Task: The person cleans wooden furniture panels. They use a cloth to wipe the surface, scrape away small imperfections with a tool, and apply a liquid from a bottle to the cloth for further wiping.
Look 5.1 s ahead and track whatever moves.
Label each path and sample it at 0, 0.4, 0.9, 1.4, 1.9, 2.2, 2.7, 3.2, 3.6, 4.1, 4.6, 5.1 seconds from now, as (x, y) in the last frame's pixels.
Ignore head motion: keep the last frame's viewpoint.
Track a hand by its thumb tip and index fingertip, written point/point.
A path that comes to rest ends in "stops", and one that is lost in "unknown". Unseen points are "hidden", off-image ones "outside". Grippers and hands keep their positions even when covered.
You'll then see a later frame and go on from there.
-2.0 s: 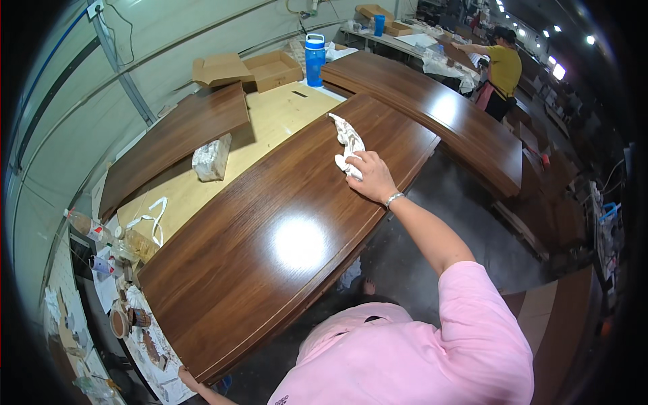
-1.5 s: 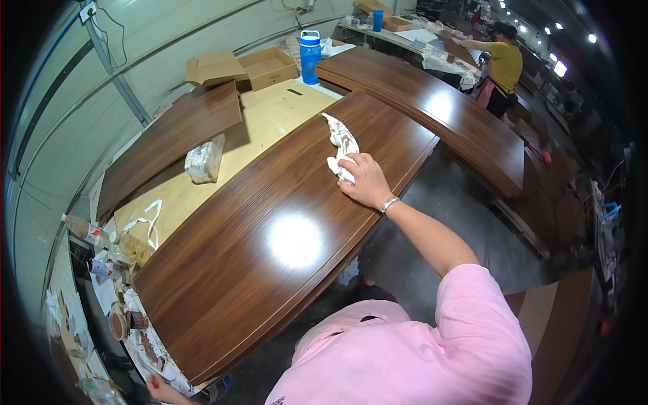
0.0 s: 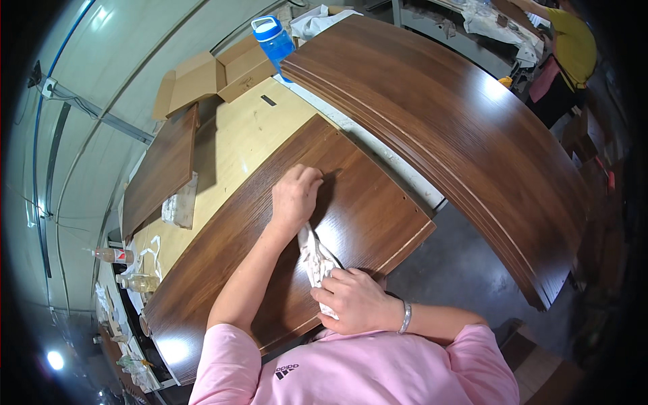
stained white cloth: (319, 265) (306, 252) stops
small metal scraper blade: hidden (322, 147) (314, 138) (312, 143) (317, 145) (316, 142) (314, 139) (315, 144) (315, 145) (318, 147) (315, 170) (319, 178)
left hand: (321, 184)/(320, 178) (311, 161)/(314, 154) (306, 148)/(307, 143) (303, 149)/(305, 141) (305, 153)/(308, 142) (305, 149)/(308, 141) (305, 148)/(307, 139) (307, 147)/(311, 138) (307, 147)/(310, 139) (309, 149)/(312, 141) (307, 172)/(309, 164) (311, 181)/(313, 172)
right hand: (325, 315)/(328, 303) (330, 287)/(333, 277) (325, 292)/(332, 281) stops

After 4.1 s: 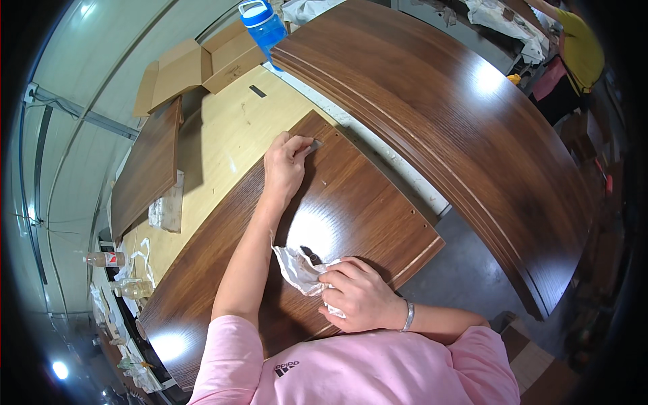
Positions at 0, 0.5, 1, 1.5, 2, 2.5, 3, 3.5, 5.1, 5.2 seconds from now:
stained white cloth: (303, 271) (303, 272) (303, 271) (305, 272) (287, 261) (297, 155) (297, 140) (311, 141) (169, 359) (168, 358)
small metal scraper blade: (314, 146) (311, 173) (316, 183) (315, 178) (269, 173) (257, 170) (247, 183) (153, 372) (173, 396) (173, 396)
left hand: (304, 149)/(307, 140) (302, 175)/(305, 166) (307, 186)/(309, 177) (307, 182)/(308, 175) (266, 178)/(265, 174) (256, 176)/(255, 173) (247, 188)/(249, 184) (158, 382)/(155, 380) (154, 376)/(155, 376) (153, 379)/(156, 379)
right hand: (326, 310)/(331, 298) (326, 312)/(331, 299) (326, 310)/(332, 299) (327, 309)/(333, 298) (323, 290)/(320, 280) (312, 194)/(305, 182) (316, 164)/(324, 167) (331, 171)/(327, 159) (155, 321)/(159, 324) (152, 314)/(155, 313)

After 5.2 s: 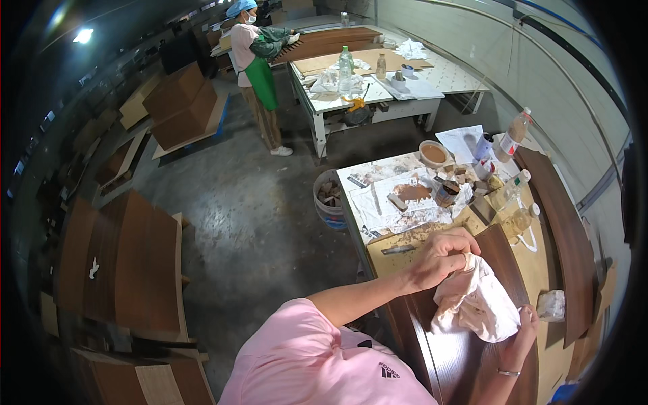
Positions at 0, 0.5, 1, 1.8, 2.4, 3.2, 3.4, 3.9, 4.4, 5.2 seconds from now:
stained white cloth: (476, 302) (476, 265) (473, 275) (477, 286) (476, 284) (480, 246) (486, 245) (490, 256) (490, 256) (477, 228)
clear bottle of yellowish liquid: (520, 221) (520, 221) (520, 221) (520, 221) (520, 221) (537, 217) (532, 224) (526, 250) (535, 249) (533, 220)
left hand: (466, 262)/(463, 266) (454, 208)/(463, 210) (460, 237)/(461, 243) (470, 267)/(480, 256) (472, 278)/(482, 272) (476, 216)/(482, 221) (487, 220)/(492, 221) (494, 225)/(501, 230) (490, 228)/(497, 232) (466, 195)/(474, 200)
right hand: (525, 308)/(522, 308) (535, 291)/(543, 276) (502, 282)/(506, 275) (511, 268)/(510, 263) (507, 277)/(509, 276) (529, 220)/(544, 212) (522, 249)/(534, 222) (525, 271)/(533, 249) (536, 264)/(540, 249) (519, 226)/(536, 214)

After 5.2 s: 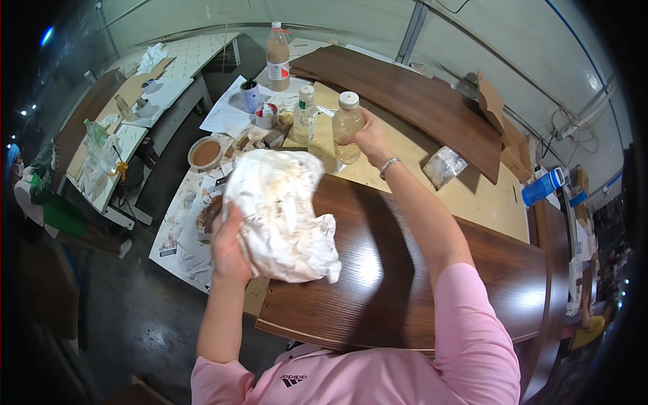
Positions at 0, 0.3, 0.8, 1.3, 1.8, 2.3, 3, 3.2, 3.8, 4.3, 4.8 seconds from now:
stained white cloth: (278, 216) (275, 245) (315, 192) (335, 165) (500, 274) (523, 268) (525, 255) (527, 250) (528, 265) (529, 296) (522, 261)
clear bottle of yellowish liquid: (347, 129) (329, 138) (339, 142) stops
left hand: (232, 204)/(253, 189) (246, 250)/(255, 228) (364, 221)/(373, 199) (360, 205)/(356, 174) (497, 320)/(511, 305) (518, 309)/(529, 293) (521, 282)/(530, 270) (529, 275)/(535, 263) (533, 292)/(540, 281) (519, 332)/(532, 321) (527, 289)/(534, 275)
right hand: (338, 143)/(350, 113) (321, 149)/(331, 124) (482, 225)/(489, 215) (505, 325)/(512, 318) (495, 335)/(498, 336) (504, 334)/(513, 324) (507, 334)/(513, 324) (506, 334)/(512, 323) (508, 331)/(514, 324) (521, 357)/(525, 354) (536, 316)/(540, 315)

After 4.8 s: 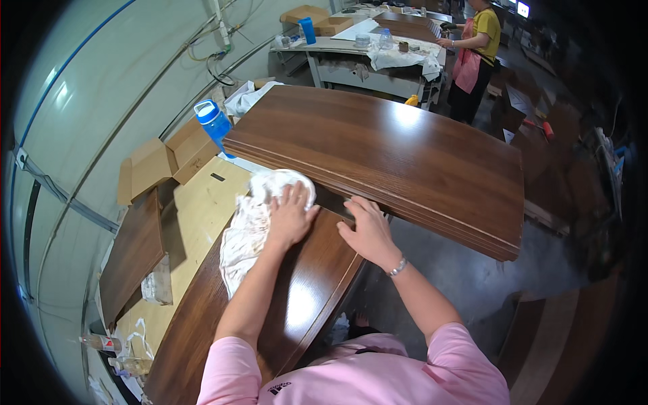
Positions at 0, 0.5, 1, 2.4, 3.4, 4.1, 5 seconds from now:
stained white cloth: (258, 221) (203, 280) (204, 299) outside (205, 327) (291, 287) (308, 268)
left hand: (311, 206)/(299, 186) (224, 225)/(212, 220) (236, 250)/(214, 238) outside (231, 306)/(212, 289) (356, 281)/(350, 250) (374, 279)/(356, 249)
right hand: (340, 223)/(350, 204) (326, 230)/(342, 221) (337, 219)/(352, 207) (344, 184)/(356, 171) (325, 210)/(346, 207) (326, 198)/(339, 211) (329, 204)/(346, 207)

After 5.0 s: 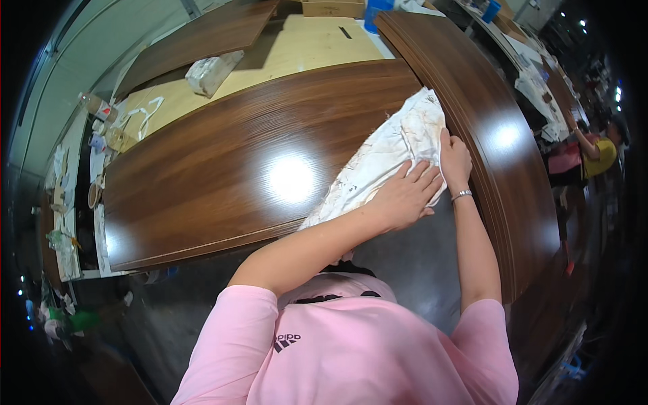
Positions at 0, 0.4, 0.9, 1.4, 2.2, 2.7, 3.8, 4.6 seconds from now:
stained white cloth: (390, 157) (218, 162) (184, 202) (124, 240) (118, 222) (275, 107) (313, 81) (178, 184)
left hand: (431, 212)/(441, 178) (253, 159)/(237, 135) (237, 224)/(220, 195) (154, 221)/(142, 206) (137, 171)/(121, 173) (361, 107)/(348, 77) (381, 73)/(375, 56) (200, 222)/(197, 209)
right hand: (443, 129)/(444, 145) (436, 135)/(449, 137) (448, 135)/(464, 135) (458, 131)/(466, 141) (453, 138)/(462, 147) (444, 135)/(449, 151) (433, 129)/(436, 152) (388, 69)/(401, 82)

